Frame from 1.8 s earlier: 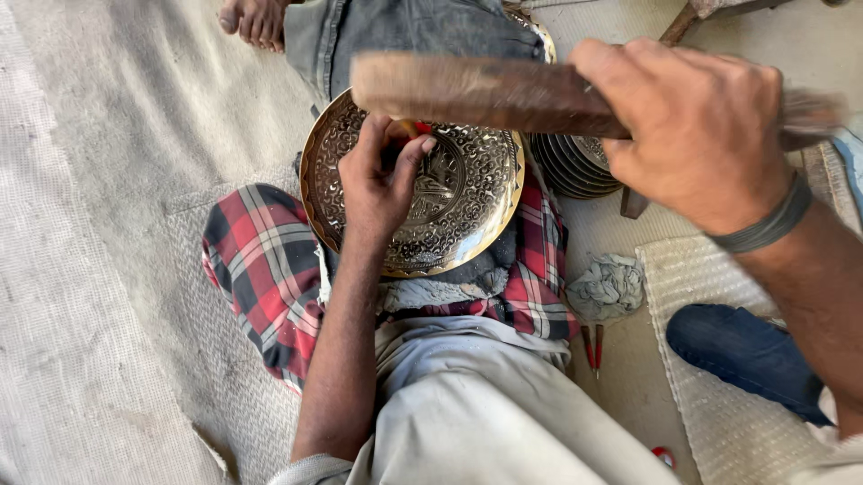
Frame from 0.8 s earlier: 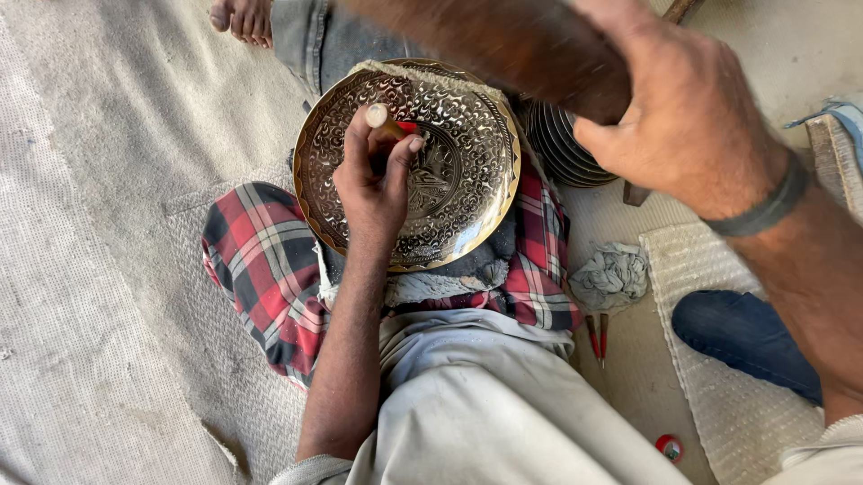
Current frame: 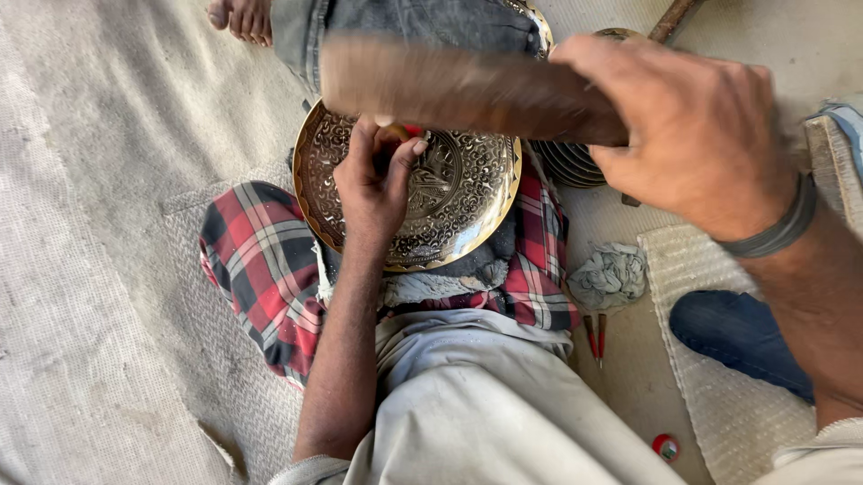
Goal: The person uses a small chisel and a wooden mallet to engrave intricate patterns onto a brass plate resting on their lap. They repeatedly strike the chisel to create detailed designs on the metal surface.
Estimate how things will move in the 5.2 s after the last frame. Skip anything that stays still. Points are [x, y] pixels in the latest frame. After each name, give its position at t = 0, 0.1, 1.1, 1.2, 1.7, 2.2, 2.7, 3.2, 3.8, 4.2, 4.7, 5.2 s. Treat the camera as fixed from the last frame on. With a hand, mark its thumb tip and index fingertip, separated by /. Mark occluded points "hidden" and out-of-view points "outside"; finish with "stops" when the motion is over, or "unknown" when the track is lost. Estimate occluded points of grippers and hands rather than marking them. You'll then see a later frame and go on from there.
small chisel with orange and red handle: [395, 131] [401, 135] [403, 129] [405, 127] [418, 113] [435, 96] [456, 91] [455, 81] [448, 83] [446, 88] [446, 89] [436, 94]
wooden stick mallet: [546, 101] [592, 107] [553, 97] [578, 104] [551, 135] [613, 180] [595, 153] [597, 101] [599, 93] [611, 88] [583, 97] [601, 93]
left hand: [418, 139]/[393, 110] [416, 139]/[387, 104] [422, 144]/[394, 103] [423, 146]/[396, 106] [424, 154]/[408, 137] [444, 129]/[432, 64] [457, 122]/[469, 59] [453, 109]/[460, 49] [452, 114]/[456, 46] [450, 121]/[453, 57] [449, 126]/[442, 69] [445, 123]/[440, 66]
right hand: [581, 136]/[552, 60] [593, 124]/[586, 56] [595, 137]/[579, 56] [618, 138]/[602, 64] [577, 154]/[572, 88] [544, 233]/[593, 202] [574, 204]/[629, 143] [597, 166]/[638, 79] [596, 162]/[637, 69] [605, 147]/[653, 59] [617, 155]/[618, 66] [595, 151]/[633, 64]

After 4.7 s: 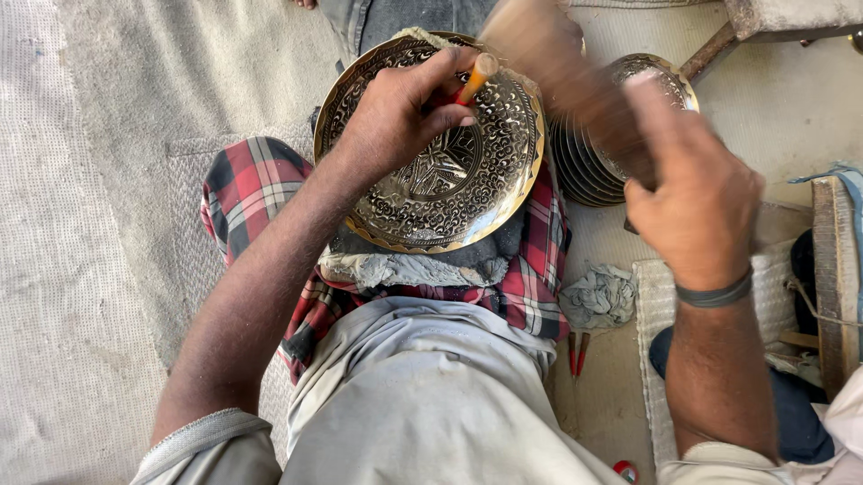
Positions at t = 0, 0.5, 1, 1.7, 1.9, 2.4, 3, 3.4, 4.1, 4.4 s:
small chisel with orange and red handle: [473, 85] [463, 88] [461, 95] [458, 99] [461, 104] [462, 61] [484, 82] [487, 79] [516, 116] [518, 134]
wooden stick mallet: [604, 110] [623, 107] [601, 128] [634, 110] [647, 108] [627, 197] [681, 134] [618, 117] [632, 175] [585, 197]
left hand: [470, 121]/[472, 64] [467, 118]/[470, 61] [462, 127]/[467, 68] [463, 130]/[466, 75] [463, 137]/[464, 81] [466, 97]/[462, 37] [485, 113]/[500, 46] [482, 111]/[497, 44] [501, 130]/[538, 96] [495, 148]/[544, 123]
right hand: [629, 173]/[643, 84] [609, 165]/[659, 81] [636, 165]/[636, 91] [609, 168]/[652, 91] [610, 170]/[659, 94] [550, 240]/[604, 200] [605, 179]/[672, 124] [631, 166]/[656, 102] [581, 220]/[624, 185] [567, 236]/[606, 207]

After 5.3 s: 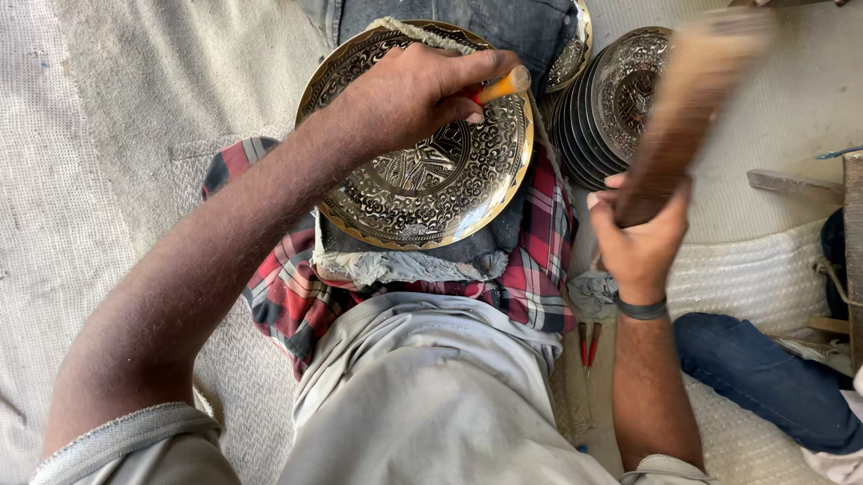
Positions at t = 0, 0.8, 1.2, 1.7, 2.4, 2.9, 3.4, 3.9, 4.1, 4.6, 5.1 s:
small chisel with orange and red handle: [496, 89] [509, 113] [506, 100] [508, 110] [505, 107] [505, 107] [499, 112] [497, 107] [494, 112] [406, 31] [408, 88]
wooden stick mallet: [672, 141] [586, 179] [635, 163] [635, 164] [649, 161] [685, 166] [587, 170] [595, 164] [590, 162] [588, 159] [573, 120]
left hand: [484, 114]/[513, 60] [491, 128]/[538, 95] [492, 121]/[532, 76] [483, 131]/[532, 82] [486, 133]/[530, 79] [487, 131]/[528, 85] [484, 134]/[528, 83] [481, 133]/[521, 78] [477, 133]/[515, 92] [429, 65]/outside [432, 103]/[396, 55]
right hand: [599, 196]/[650, 155] [586, 219]/[622, 187] [591, 217]/[633, 183] [589, 214]/[631, 176] [595, 214]/[635, 180] [593, 212]/[635, 178] [587, 217]/[619, 176] [585, 220]/[623, 176] [592, 221]/[628, 179] [533, 220]/[577, 181] [595, 174]/[621, 101]

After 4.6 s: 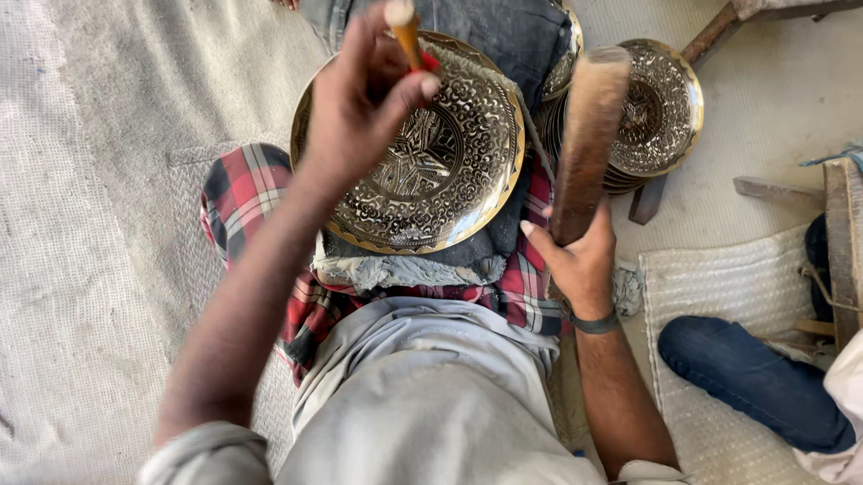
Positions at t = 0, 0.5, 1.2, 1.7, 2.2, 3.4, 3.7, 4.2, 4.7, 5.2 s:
small chisel with orange and red handle: [410, 43] [410, 97] [406, 85] [407, 103] [410, 90] [418, 94] [418, 93] [424, 102] [424, 108] [425, 99]
wooden stick mallet: [583, 168] [569, 131] [608, 41] [594, 101] [581, 51] [602, 85] [606, 76] [603, 87] [603, 96] [590, 88]
left hand: [432, 76]/[402, 11] [433, 112]/[399, 65] [433, 107]/[393, 67] [434, 109]/[404, 73] [433, 106]/[398, 67] [440, 111]/[412, 77] [438, 110]/[407, 67] [440, 110]/[423, 84] [441, 118]/[415, 74] [444, 119]/[418, 72]
right hand: [530, 227]/[572, 189] [590, 183]/[616, 114] [620, 85]/outside [638, 124]/[605, 56] [636, 97]/[615, 5] [637, 121]/[626, 45] [642, 98]/[643, 14] [648, 116]/[642, 32] [635, 120]/[626, 32] [646, 129]/[635, 57]

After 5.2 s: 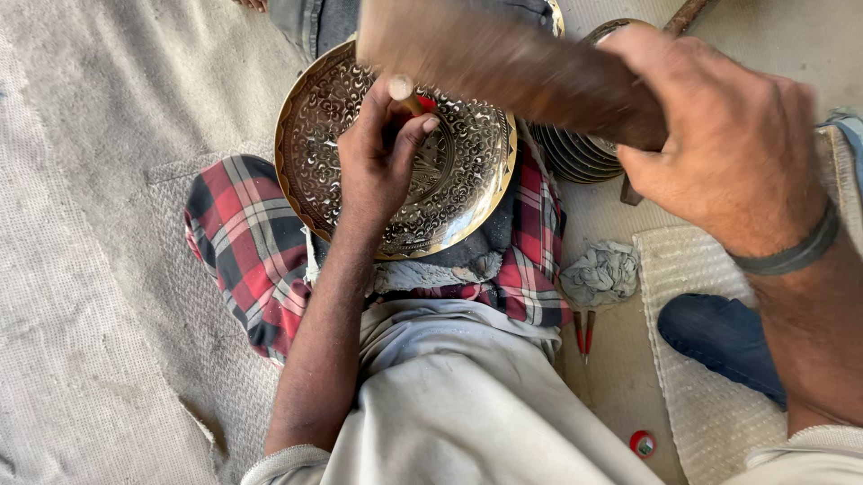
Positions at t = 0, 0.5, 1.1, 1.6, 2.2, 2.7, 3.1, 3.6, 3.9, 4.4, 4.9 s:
small chisel with orange and red handle: [411, 101] [418, 103] [422, 104] [427, 108] [432, 103] [437, 109] [439, 111] [366, 120] [444, 78] [449, 81] [453, 78]
wooden stick mallet: [580, 86] [603, 104] [636, 75] [611, 114] [608, 98] [604, 122] [596, 141] [622, 183] [625, 184] [637, 101] [615, 101]
left hand: [431, 121]/[403, 74] [433, 124]/[411, 77] [439, 127]/[418, 76] [439, 129]/[424, 73] [443, 129]/[432, 73] [445, 133]/[436, 75] [445, 140]/[441, 77] [388, 152]/[359, 90] [447, 110]/[445, 40] [454, 111]/[457, 47] [457, 113]/[457, 44]
right hand: [636, 125]/[625, 56] [620, 134]/[630, 48] [613, 141]/[625, 47] [622, 146]/[635, 55] [621, 130]/[651, 69] [616, 155]/[626, 81] [609, 175]/[632, 99] [542, 226]/[596, 189] [538, 227]/[602, 191] [628, 143]/[672, 79] [616, 161]/[667, 86]

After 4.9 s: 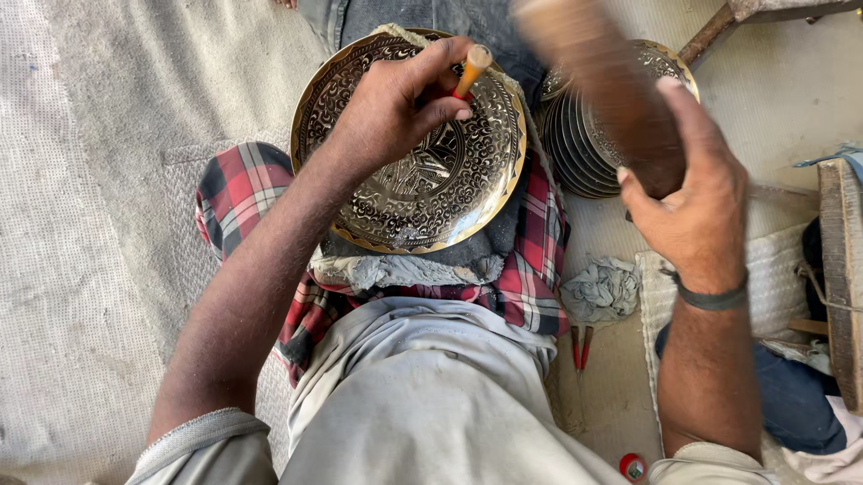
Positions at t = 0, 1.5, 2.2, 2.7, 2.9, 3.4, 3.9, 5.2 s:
small chisel with orange and red handle: [468, 78] [485, 103] [484, 110] [490, 118] [492, 121] [473, 100] [461, 109] [468, 110]
wooden stick mallet: [627, 110] [600, 143] [646, 148] [580, 162] [574, 170] [623, 202] [624, 137] [694, 120]
left hand: [470, 113]/[474, 45] [477, 131]/[498, 84] [472, 133]/[502, 83] [474, 145]/[507, 94] [476, 148]/[505, 99] [477, 130]/[474, 71] [463, 136]/[459, 74] [470, 139]/[470, 77]
right hand: [625, 171]/[679, 97] [611, 194]/[660, 126] [591, 210]/[644, 145] [580, 221]/[629, 164] [570, 224]/[617, 171] [547, 249]/[590, 215] [595, 188]/[644, 128] [625, 171]/[676, 99]

